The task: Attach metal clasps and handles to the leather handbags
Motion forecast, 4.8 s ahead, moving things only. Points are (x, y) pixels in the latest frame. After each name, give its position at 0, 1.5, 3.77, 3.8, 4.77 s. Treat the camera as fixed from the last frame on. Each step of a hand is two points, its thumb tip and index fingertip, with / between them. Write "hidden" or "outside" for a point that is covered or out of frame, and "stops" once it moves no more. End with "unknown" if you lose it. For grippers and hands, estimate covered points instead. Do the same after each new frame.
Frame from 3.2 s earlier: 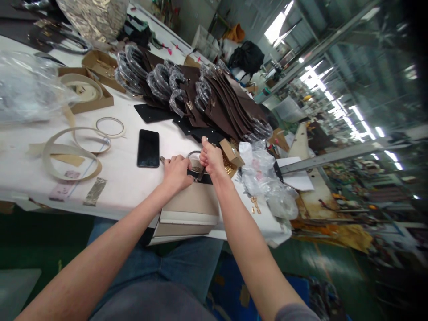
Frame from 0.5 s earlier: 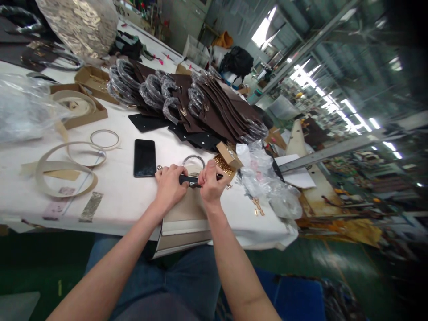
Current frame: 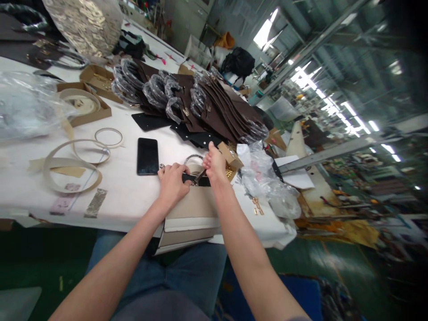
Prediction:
brown leather handbag panel with beige backing and handle: (189, 214) (186, 217) outside outside (187, 211)
metal hand tool: (202, 173) (206, 177) (240, 196) stops
left hand: (188, 182)/(189, 176) (189, 182)/(190, 177) outside/(286, 251) outside/(286, 251) (188, 220)/(176, 216)
right hand: (210, 139)/(213, 157) (211, 156)/(206, 176) (313, 276)/(310, 260) (295, 269)/(293, 253) (177, 255)/(178, 245)

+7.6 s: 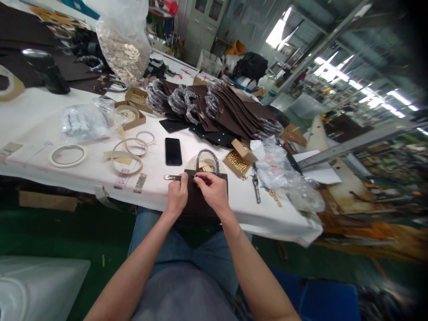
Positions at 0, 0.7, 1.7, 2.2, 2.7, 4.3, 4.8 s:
brown leather handbag panel with beige backing and handle: (201, 196) (197, 196) (199, 199) (209, 199) (196, 193) (200, 201) (197, 202)
small gold strap fitting: (195, 176) (192, 178) (191, 181) (185, 178) (179, 174) (176, 184) (174, 188)
small gold strap fitting: hidden hidden hidden hidden hidden (271, 195) (282, 196)
left hand: (185, 175)/(188, 187) (183, 173)/(187, 185) (184, 178)/(188, 181) (185, 179)/(188, 185) (173, 175)/(174, 187) (169, 179)/(171, 192) (166, 184)/(165, 197)
right hand: (197, 178)/(195, 175) (194, 179)/(192, 178) (193, 181)/(190, 183) (192, 180)/(189, 180) (278, 190)/(274, 187) (274, 200)/(271, 196) (284, 204)/(280, 197)

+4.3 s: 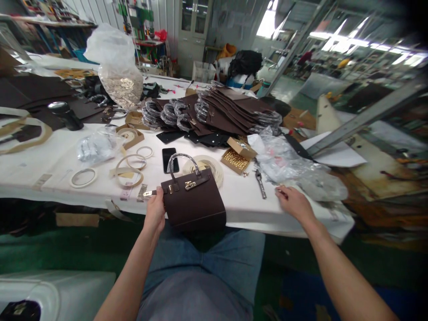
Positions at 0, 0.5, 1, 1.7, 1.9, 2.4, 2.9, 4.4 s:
brown leather handbag panel with beige backing and handle: (193, 202) (191, 203) (191, 200) (196, 200) (198, 200) (201, 200) (204, 198) (208, 202)
small gold strap fitting: (170, 189) (168, 192) (170, 190) (174, 189) (176, 189) (181, 188) (185, 188) (189, 197)
small gold strap fitting: (278, 188) (284, 187) (255, 185) (211, 182) (213, 182) (216, 181) (219, 180) (222, 186)
left hand: (161, 185)/(167, 196) (159, 189)/(162, 201) (161, 186)/(164, 198) (179, 190)/(176, 187) (182, 190)/(178, 187) (187, 189)/(184, 188) (193, 189)/(190, 188) (195, 199)/(192, 197)
right hand: (281, 193)/(278, 190) (287, 195)/(283, 189) (199, 203)/(192, 187) (214, 176)/(212, 173) (215, 178)/(214, 176) (217, 181)/(214, 180) (220, 180)/(217, 179) (226, 186)/(240, 178)

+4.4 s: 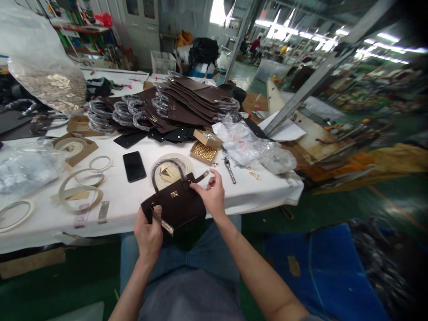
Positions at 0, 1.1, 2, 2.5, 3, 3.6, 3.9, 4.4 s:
brown leather handbag panel with beige backing and handle: (177, 204) (177, 208) (198, 217) (256, 259) (250, 235) (183, 215) (181, 203) (181, 197)
left hand: (160, 206)/(158, 205) (161, 205)/(159, 199) (174, 220)/(182, 211) unknown
right hand: (193, 183)/(206, 171) (194, 188)/(197, 189) (168, 239)/(187, 209) (244, 255)/(278, 247) (426, 262)/(395, 190) (217, 171)/(216, 163) (200, 167)/(198, 163) (192, 166)/(192, 168)

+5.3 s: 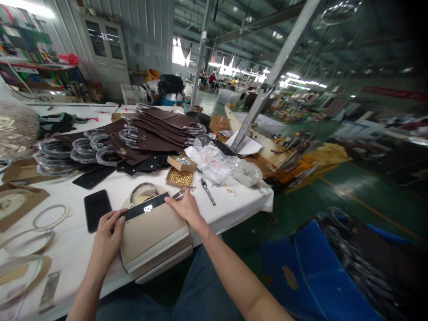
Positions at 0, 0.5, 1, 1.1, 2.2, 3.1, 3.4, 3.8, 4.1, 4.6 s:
left hand: (123, 218)/(126, 212) (122, 218)/(125, 211) (121, 218)/(125, 211) (119, 218)/(124, 211) (119, 221)/(116, 214) (118, 217)/(118, 227) (119, 217)/(118, 225) (117, 217)/(118, 225) stops
right hand: (166, 199)/(179, 192) (205, 187)/(206, 182) (200, 181)/(195, 182) (200, 181)/(196, 182) (126, 216)/(121, 215) (123, 224)/(118, 221) (122, 224)/(119, 221) (124, 223)/(119, 221) (124, 222)/(120, 221) (125, 217)/(120, 214)

